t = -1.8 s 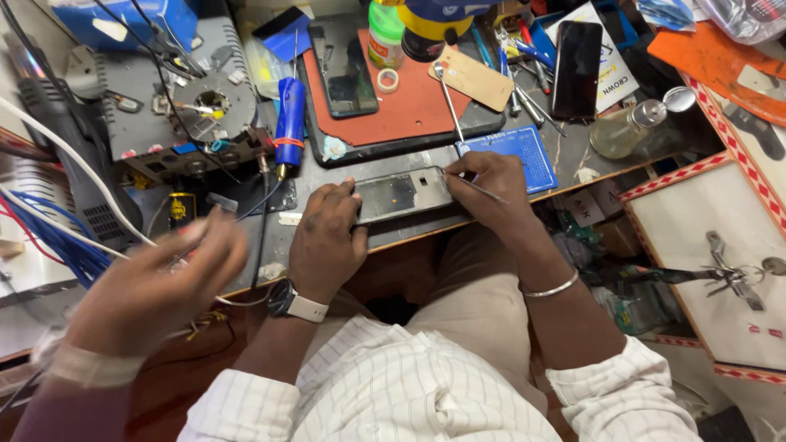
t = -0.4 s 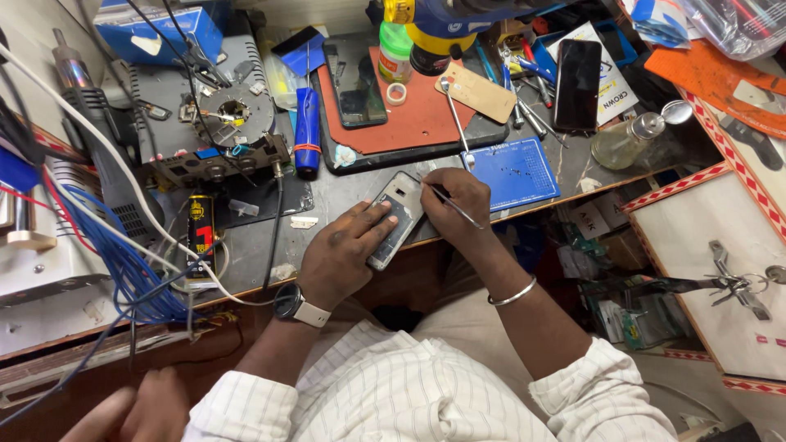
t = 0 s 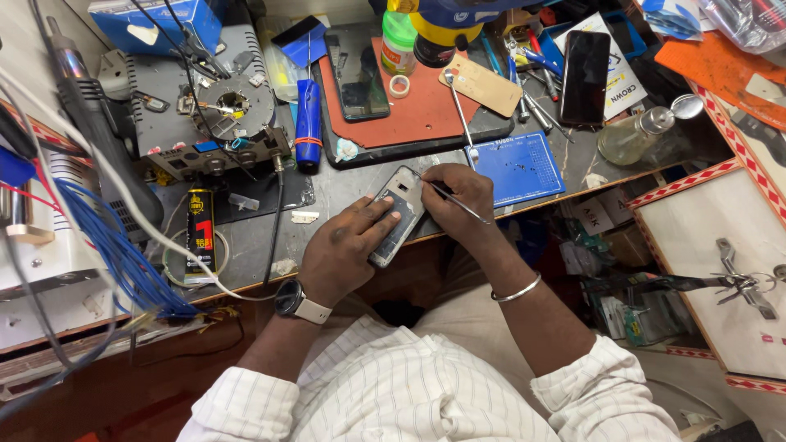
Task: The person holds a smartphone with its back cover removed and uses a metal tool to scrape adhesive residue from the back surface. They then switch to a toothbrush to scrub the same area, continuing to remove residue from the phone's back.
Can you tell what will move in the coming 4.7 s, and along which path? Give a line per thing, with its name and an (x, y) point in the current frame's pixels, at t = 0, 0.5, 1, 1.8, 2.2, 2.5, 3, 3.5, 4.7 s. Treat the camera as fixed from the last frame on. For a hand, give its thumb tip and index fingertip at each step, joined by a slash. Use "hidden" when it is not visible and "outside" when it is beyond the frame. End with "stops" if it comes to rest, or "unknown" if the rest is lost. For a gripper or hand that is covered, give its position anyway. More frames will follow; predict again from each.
smartphone with back cover removed: (395, 216) (398, 231) (390, 231) (384, 239) (382, 238) (381, 243) (382, 243) (381, 243) (372, 229)
thin metal scraping tool: (454, 200) (453, 203) (447, 204) (427, 206) (440, 211) (441, 217) (443, 217) (436, 221) (446, 205)
left hand: (371, 246)/(397, 214) (383, 251)/(397, 215) (373, 234)/(395, 206) (362, 238)/(389, 212) (362, 243)/(386, 213) (362, 244)/(387, 217) (363, 244)/(388, 217) (362, 244)/(385, 218) (350, 229)/(374, 203)
right hand: (425, 181)/(427, 174) (418, 192)/(419, 183) (410, 194)/(413, 188) (394, 194)/(397, 186) (406, 200)/(408, 193) (405, 203)/(407, 197) (407, 203)/(409, 196) (406, 205)/(408, 200) (403, 192)/(406, 183)

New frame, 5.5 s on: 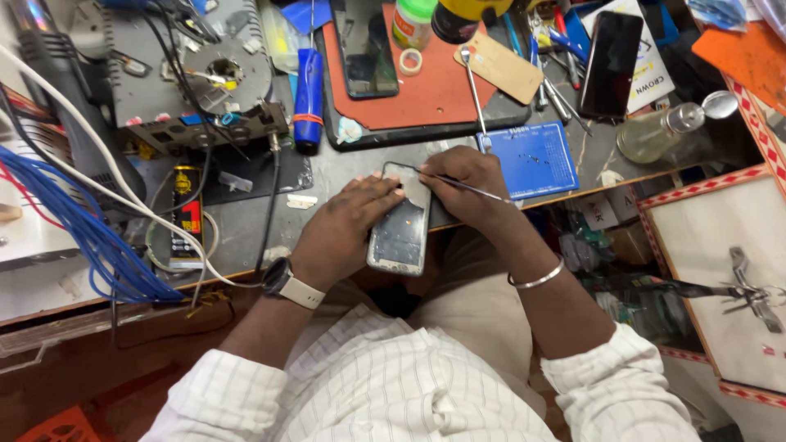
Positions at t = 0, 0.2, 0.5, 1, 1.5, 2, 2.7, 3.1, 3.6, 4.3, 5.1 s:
smartphone with back cover removed: (400, 220) (401, 220) (403, 224) (406, 230) (405, 229) (407, 229) (402, 235) (405, 244) (408, 239) (391, 229) (413, 223)
thin metal scraping tool: (464, 187) (465, 187) (462, 176) (488, 187) (476, 202) (475, 203) (443, 203) (432, 205) (488, 198) (469, 201) (486, 219)
left hand: (375, 224)/(401, 193) (376, 227)/(403, 196) (376, 229)/(405, 201) (382, 233)/(408, 204) (389, 235)/(409, 203) (390, 237)/(409, 203) (383, 239)/(404, 209) (377, 244)/(406, 219) (385, 243)/(409, 213) (373, 239)/(398, 217) (377, 241)/(377, 213)
right hand: (422, 179)/(426, 171) (419, 178)/(426, 169) (412, 176)/(423, 166) (447, 175)/(452, 169) (437, 188)/(446, 186) (434, 189)/(441, 185) (416, 195)/(419, 187) (407, 195)/(410, 186) (446, 180)/(457, 176) (431, 192)/(437, 184) (445, 193)/(447, 184)

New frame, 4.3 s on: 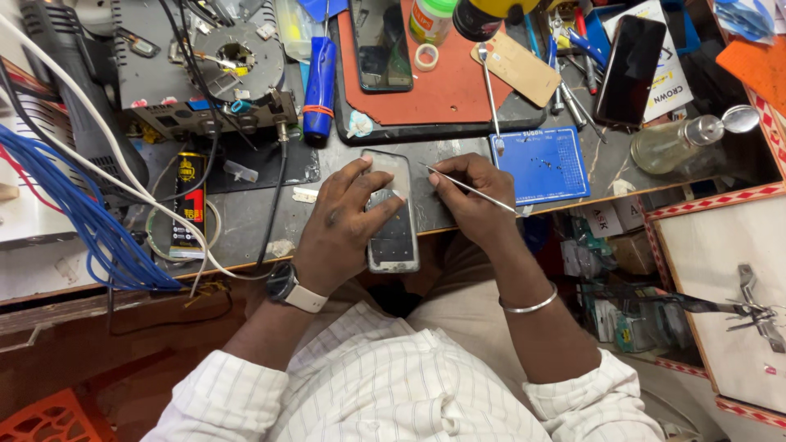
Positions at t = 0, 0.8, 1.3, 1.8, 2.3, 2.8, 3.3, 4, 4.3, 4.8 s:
smartphone with back cover removed: (391, 212) (413, 208) (409, 204) (406, 204) (408, 204) (405, 218) (400, 225) (401, 232) (404, 240) (409, 227)
thin metal scraping tool: (472, 189) (489, 209) (454, 211) (451, 208) (464, 199) (450, 206) (425, 201) (434, 202) (409, 194) (427, 171)
left hand: (372, 222)/(398, 201) (375, 224)/(377, 195) (375, 218)/(374, 190) (371, 220)/(371, 194) (370, 222)/(371, 192) (364, 218)/(372, 203) (360, 223)/(365, 211) (361, 220)/(366, 214) (362, 222)/(370, 214) (359, 219)/(363, 204)
right hand: (434, 177)/(440, 169) (448, 179)/(451, 170) (418, 197)/(416, 185) (417, 196)/(414, 184) (431, 194)/(423, 185) (416, 202)/(410, 191) (386, 201)/(381, 190) (394, 201)/(388, 191) (362, 193)/(357, 186) (381, 177)/(382, 168)

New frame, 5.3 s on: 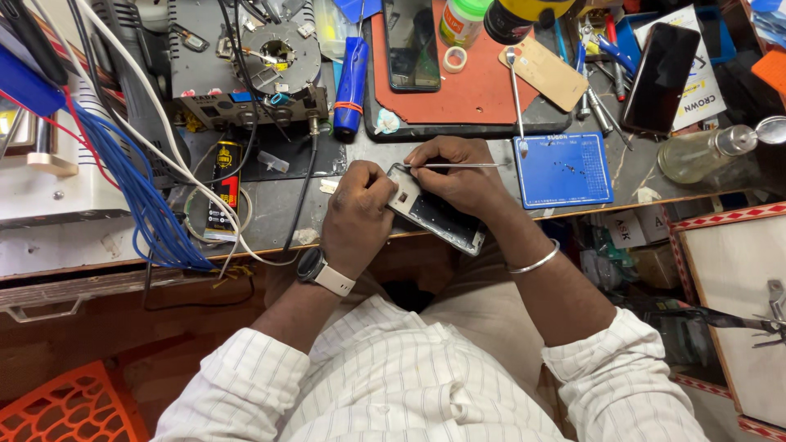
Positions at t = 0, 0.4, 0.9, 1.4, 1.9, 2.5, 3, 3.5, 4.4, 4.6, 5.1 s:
thin metal scraping tool: (452, 166) (456, 162) (456, 164) (454, 167) (466, 163) (461, 158) (459, 159) (457, 161) (453, 162) (454, 163) (505, 185)
right hand: (413, 170)/(413, 164) (416, 171)/(413, 163) (418, 167)/(416, 161) (416, 168)/(416, 161) (423, 163)/(426, 155) (424, 163)/(419, 156) (423, 164)/(418, 156) (419, 164)/(416, 156) (420, 164)/(415, 156) (422, 164)/(418, 155) (466, 178)/(466, 167)

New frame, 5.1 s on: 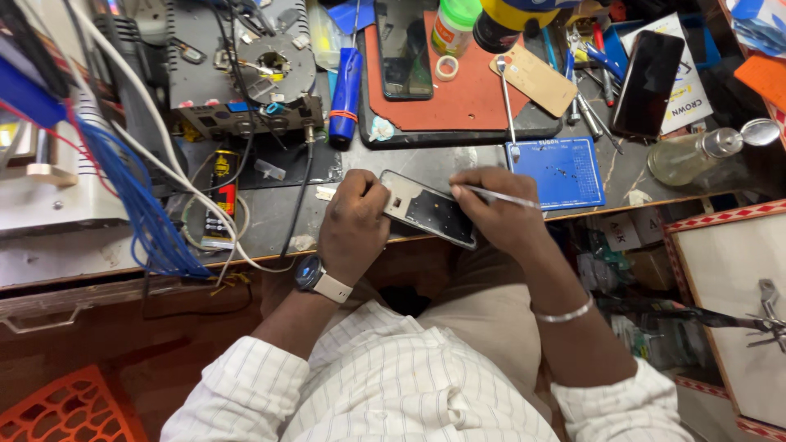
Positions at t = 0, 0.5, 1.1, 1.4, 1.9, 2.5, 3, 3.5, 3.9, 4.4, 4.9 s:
smartphone with back cover removed: (426, 210) (430, 207) (431, 206) (432, 207) (433, 206) (435, 207) (432, 206) (427, 207) (431, 203) (433, 185) (429, 189)
thin metal scraping tool: (496, 195) (511, 227) (514, 227) (515, 228) (519, 227) (520, 228) (506, 218) (489, 205) (501, 168) (483, 134) (485, 134)
left hand: (378, 209)/(382, 201) (377, 208)/(391, 185) (383, 210)/(400, 178) (384, 208)/(400, 179) (385, 207)/(402, 177) (386, 201)/(405, 179) (384, 202)/(400, 181) (380, 201)/(396, 180) (377, 204)/(394, 179) (373, 208)/(388, 171) (380, 208)/(387, 175)
right hand: (459, 190)/(458, 179) (476, 211)/(480, 201) (479, 212)/(482, 202) (482, 212)/(485, 204) (483, 210)/(485, 201) (484, 213)/(486, 205) (472, 209)/(474, 198) (454, 201)/(457, 193) (457, 169)/(458, 162) (481, 160)/(493, 150) (506, 152)/(508, 142)

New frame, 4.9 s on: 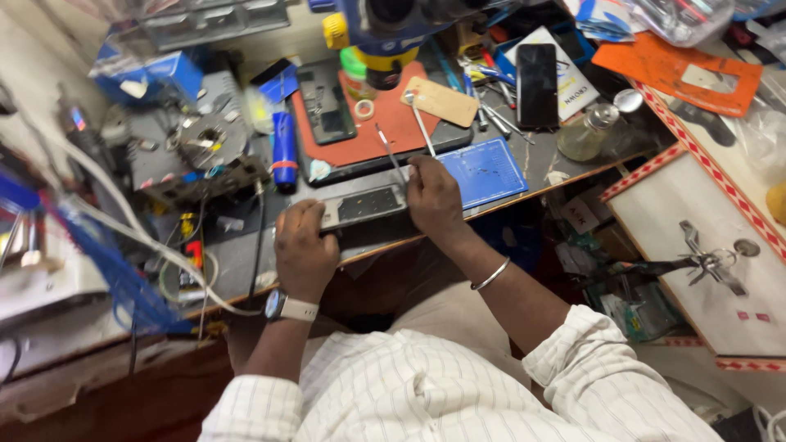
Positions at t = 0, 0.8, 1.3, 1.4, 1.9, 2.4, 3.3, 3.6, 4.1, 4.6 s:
smartphone with back cover removed: (361, 209) (362, 225) (358, 221) (359, 218) (358, 211) (359, 205) (343, 204) stops
thin metal scraping tool: (391, 153) (392, 164) (388, 160) (387, 160) (390, 162) (389, 156) (372, 155) (370, 152) stops
left hand: (323, 233)/(322, 205) (372, 238)/(334, 225) (363, 232)/(333, 227) (361, 232)/(333, 226) (359, 235)/(336, 229) (357, 236)/(338, 221) (350, 246)/(330, 225) (350, 244)/(329, 223) (335, 227)/(323, 216) (336, 230)/(318, 220)
right hand: (411, 163)/(411, 156) (402, 169)/(413, 173) (398, 170)/(410, 172) (394, 169)/(407, 171) (389, 172)/(403, 171) (390, 171)/(402, 172) (373, 173)/(386, 172) (373, 171)/(386, 171) (371, 171)/(382, 169) (373, 170)/(389, 170)

